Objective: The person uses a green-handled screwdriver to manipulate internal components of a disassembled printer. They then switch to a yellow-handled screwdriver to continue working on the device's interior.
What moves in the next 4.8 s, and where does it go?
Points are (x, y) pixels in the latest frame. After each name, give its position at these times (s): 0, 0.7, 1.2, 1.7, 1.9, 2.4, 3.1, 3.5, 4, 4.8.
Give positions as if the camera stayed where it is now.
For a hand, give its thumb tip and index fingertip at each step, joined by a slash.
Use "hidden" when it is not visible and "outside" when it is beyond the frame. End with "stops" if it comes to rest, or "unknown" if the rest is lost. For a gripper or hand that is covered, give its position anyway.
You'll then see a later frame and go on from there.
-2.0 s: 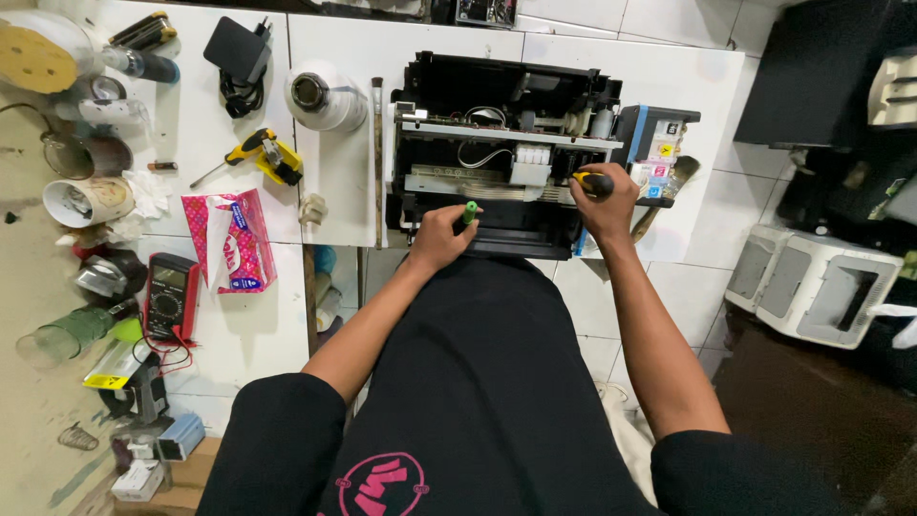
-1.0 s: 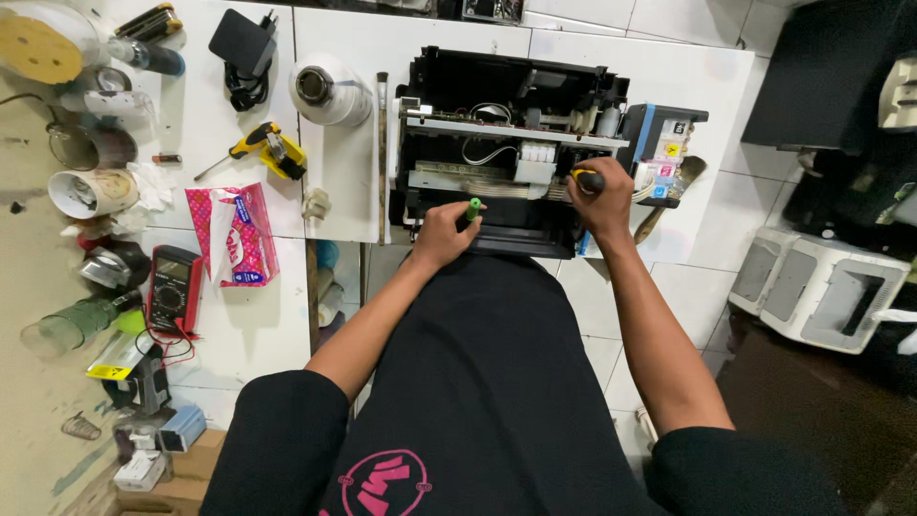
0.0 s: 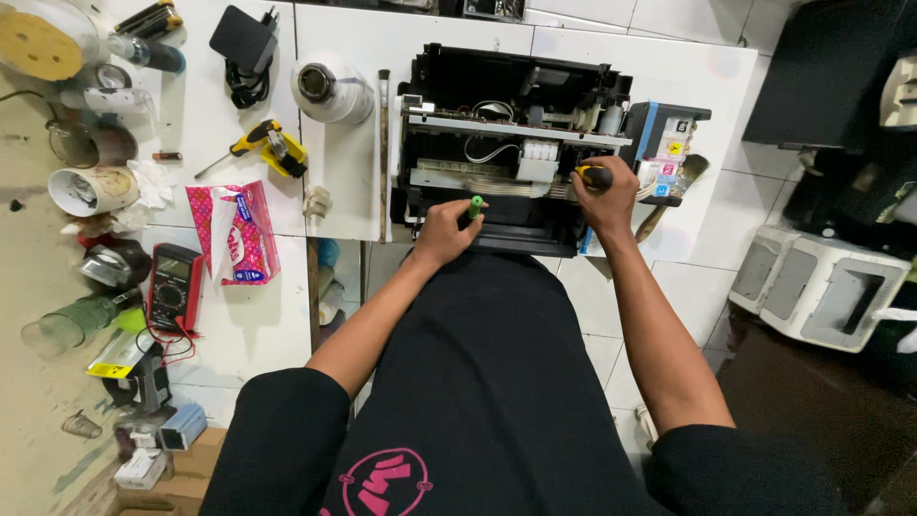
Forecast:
green-handled screwdriver: (474, 206) (475, 207) (473, 203) (473, 204) (460, 217) (395, 193) (438, 190) (485, 195) (612, 194) (529, 217)
yellow-and-black screwdriver: (592, 175) (594, 177) (624, 176) (596, 191) (571, 190) (484, 217) (471, 206) (487, 215) (505, 225) (499, 221)
left hand: (485, 215)/(484, 206) (485, 215)/(484, 206) (483, 213)/(484, 206) (539, 194)/(536, 171) (539, 190)/(535, 179) (446, 172)/(462, 174) (478, 176)/(478, 173) (499, 199)/(497, 192) (521, 224)/(511, 213) (518, 195)/(513, 189)
right hand: (575, 173)/(583, 163) (577, 174)/(587, 165) (604, 170)/(625, 161) (602, 187)/(590, 186) (582, 182)/(567, 182) (519, 212)/(514, 197) (478, 213)/(485, 197) (504, 211)/(516, 188) (605, 184)/(594, 188) (499, 235)/(511, 217)

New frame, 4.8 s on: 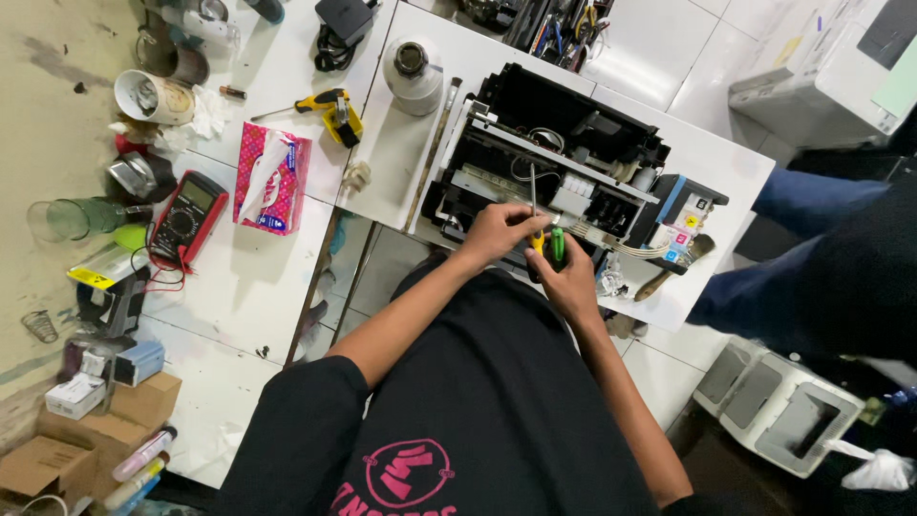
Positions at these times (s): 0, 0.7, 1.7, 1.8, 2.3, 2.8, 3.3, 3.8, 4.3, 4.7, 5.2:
green-handled screwdriver: (556, 244) (613, 253) (618, 237) (617, 237) (616, 236) (599, 232) (605, 230) (608, 232) (615, 236) (621, 241) (607, 230)
yellow-and-black screwdriver: (537, 234) (516, 205) (391, 156) (389, 156) (391, 157) (402, 160) (400, 172) stops
left hand: (554, 220)/(548, 215) (530, 206)/(528, 223) (394, 164)/(387, 156) (395, 165)/(385, 157) (396, 171)/(388, 156) (407, 165)/(401, 146) (514, 207)/(528, 203) (512, 209)/(524, 204) stops
right hand: (525, 252)/(539, 241) (604, 245)/(597, 242) (609, 233)/(616, 227) (608, 233)/(615, 226) (607, 231)/(613, 226) (594, 229)/(599, 224) (600, 227)/(605, 222) (603, 228)/(607, 224) (609, 230)/(614, 225) (611, 235)/(619, 231) (601, 226)/(607, 222)

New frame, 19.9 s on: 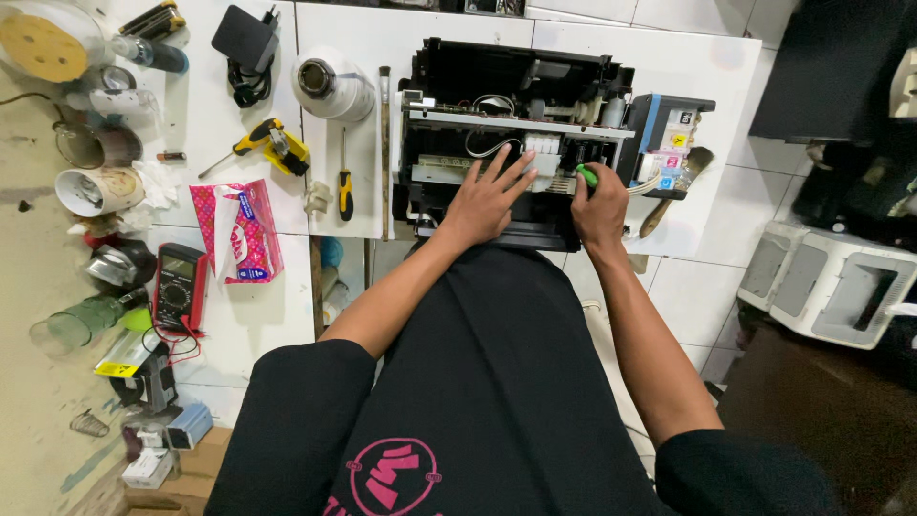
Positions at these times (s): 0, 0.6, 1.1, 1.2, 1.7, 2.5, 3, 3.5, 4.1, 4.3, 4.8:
green-handled screwdriver: (586, 175) (588, 175) (570, 199) (588, 198) (631, 176) (624, 163) (636, 174) (638, 176) (635, 173) (635, 166) (634, 159)
left hand: (503, 211)/(535, 171) (504, 211)/(535, 171) (507, 212)/(535, 173) (508, 211)/(533, 174) (533, 172)/(521, 152) (564, 170)/(512, 148) (563, 175)/(516, 155) (563, 177)/(517, 160) (565, 176)/(519, 157) (565, 172)/(517, 153) (563, 159)/(510, 139)
right hand: (578, 173)/(583, 164) (581, 172)/(585, 164) (561, 195)/(567, 183) (579, 194)/(586, 184) (619, 175)/(622, 174) (621, 174)/(618, 177) (636, 182)/(632, 187) (635, 186)/(631, 193) (628, 184)/(628, 187) (626, 178)/(626, 183) (619, 167)/(623, 173)

